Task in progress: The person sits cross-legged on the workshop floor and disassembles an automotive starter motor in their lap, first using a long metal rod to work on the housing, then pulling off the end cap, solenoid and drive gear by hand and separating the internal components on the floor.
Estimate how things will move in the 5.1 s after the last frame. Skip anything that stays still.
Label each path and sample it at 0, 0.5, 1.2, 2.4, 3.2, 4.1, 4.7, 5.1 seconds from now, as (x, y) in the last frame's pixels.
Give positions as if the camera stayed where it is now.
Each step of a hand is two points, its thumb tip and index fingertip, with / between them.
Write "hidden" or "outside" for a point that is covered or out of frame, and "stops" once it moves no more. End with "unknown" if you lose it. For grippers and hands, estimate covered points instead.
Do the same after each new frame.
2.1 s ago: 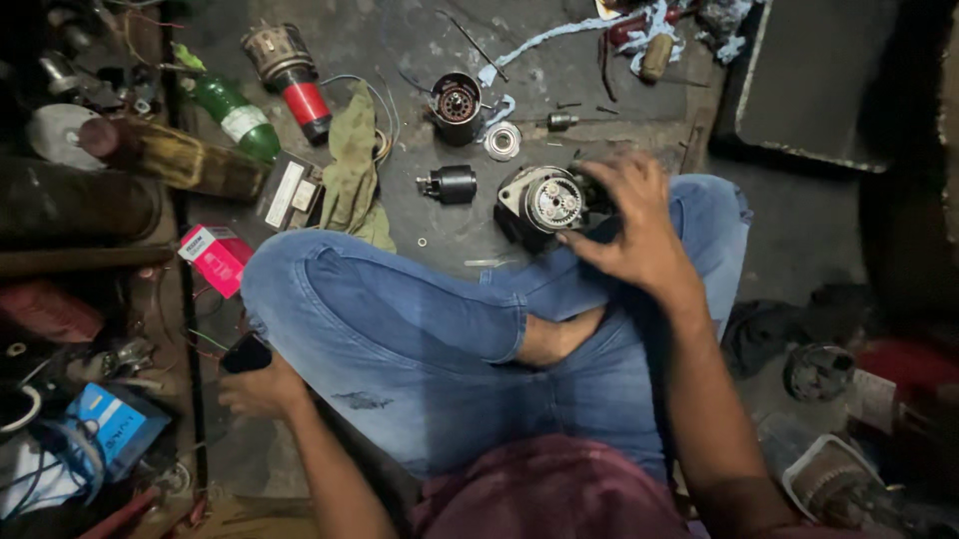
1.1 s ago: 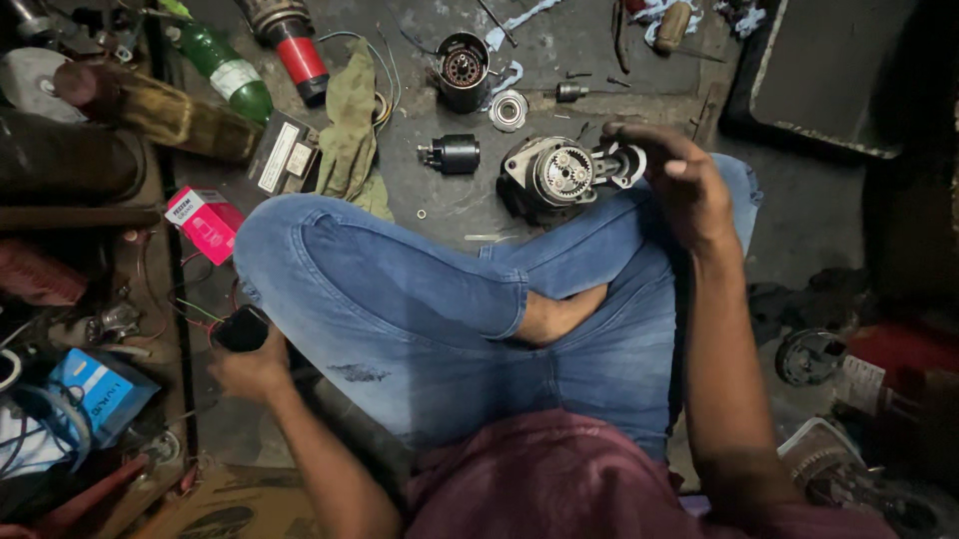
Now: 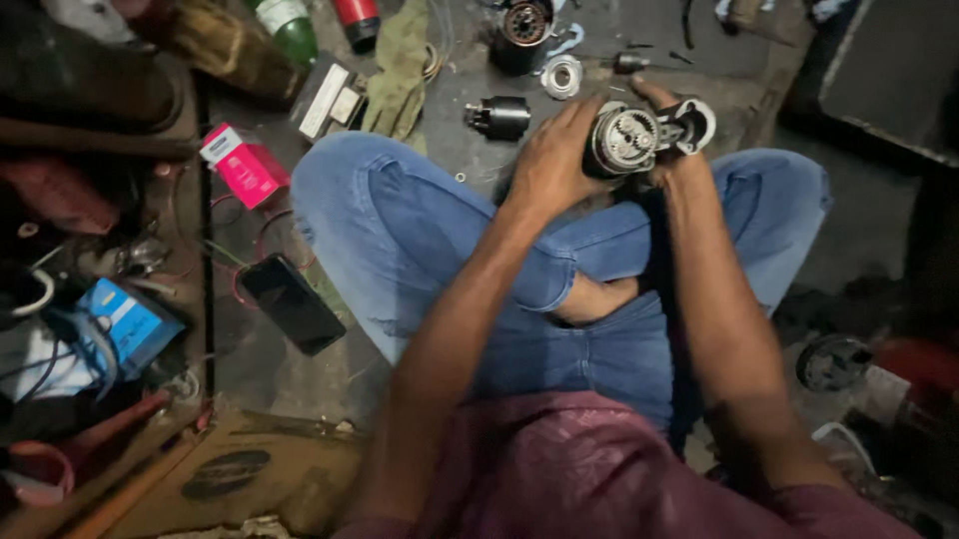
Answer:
starter motor gear housing: (637, 138) (604, 104) (599, 105) (599, 105) (599, 105) (612, 102) stops
black smartphone: (291, 304) (291, 304) hidden (264, 288) (292, 302) stops
left hand: (609, 183)/(598, 93) (574, 159)/(563, 58) (235, 193)/(187, 191) (300, 287)/(216, 291) (533, 151)/(506, 60) (587, 162)/(610, 43) (592, 151)/(615, 61) (592, 152)/(616, 66)
right hand: (627, 62)/(600, 81) (712, 81)/(714, 67) (671, 140)/(671, 125) (659, 132)/(676, 116) (672, 166)/(679, 143) (672, 166)/(677, 150) (645, 146)/(636, 117) (634, 131)/(653, 113)

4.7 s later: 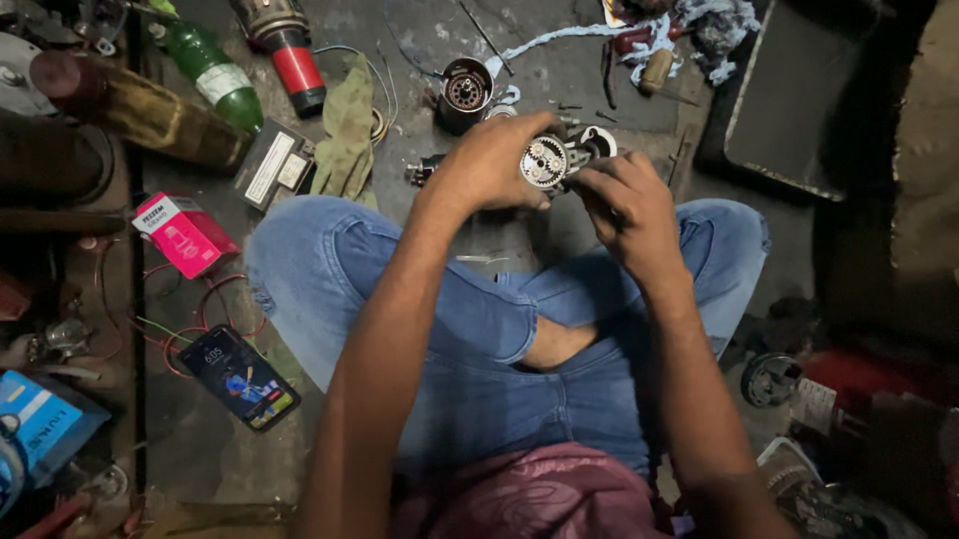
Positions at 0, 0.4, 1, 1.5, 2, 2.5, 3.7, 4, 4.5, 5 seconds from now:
starter motor gear housing: (554, 160) (552, 161) (547, 162) (542, 164) (563, 212) (566, 214) (568, 215) (568, 216) (571, 216) (562, 215)
small metal solenoid plunger: (568, 121) (568, 121) (568, 121) (568, 121) (568, 121) (568, 121) (606, 121) stops
short black bolt: hidden hidden hidden hidden hidden (573, 163) (573, 163) (572, 169) (642, 171) hidden
left hand: (537, 204)/(551, 124) (538, 205)/(552, 129) (539, 206)/(538, 117) (532, 221)/(517, 129) (544, 257)/(536, 168) (549, 250)/(541, 170) (548, 252)/(565, 180) (555, 254)/(565, 180) (567, 257)/(574, 181) (564, 187)/(580, 173)
right hand: (585, 199)/(575, 174) (574, 186)/(589, 170) (577, 214)/(586, 190) (639, 122)/(559, 124) (616, 144)/(563, 169) (601, 131)/(602, 134) (599, 127)/(616, 103) (570, 165)/(586, 134) (636, 198)/(663, 147) (602, 237)/(617, 186)

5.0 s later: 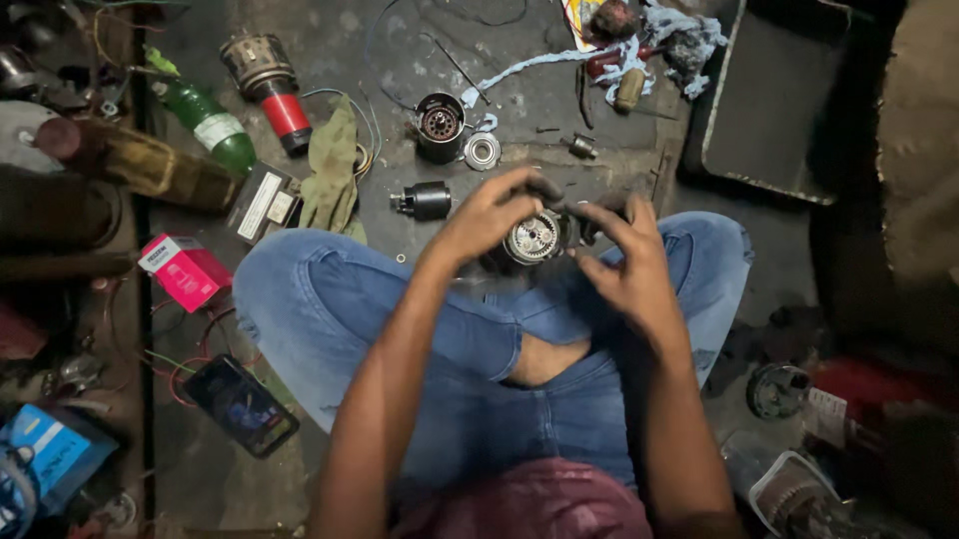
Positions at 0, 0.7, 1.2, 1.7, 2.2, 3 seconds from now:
left hand: (536, 208)/(552, 193) (559, 211)/(566, 196) (556, 218)/(573, 187) (565, 222)/(585, 180) (559, 222)/(579, 181) (565, 240)/(563, 184)
right hand: (574, 255)/(583, 204) (578, 256)/(570, 204) (571, 264)/(571, 213) (564, 268)/(570, 241) (560, 267)/(566, 239) (576, 250)/(585, 213)

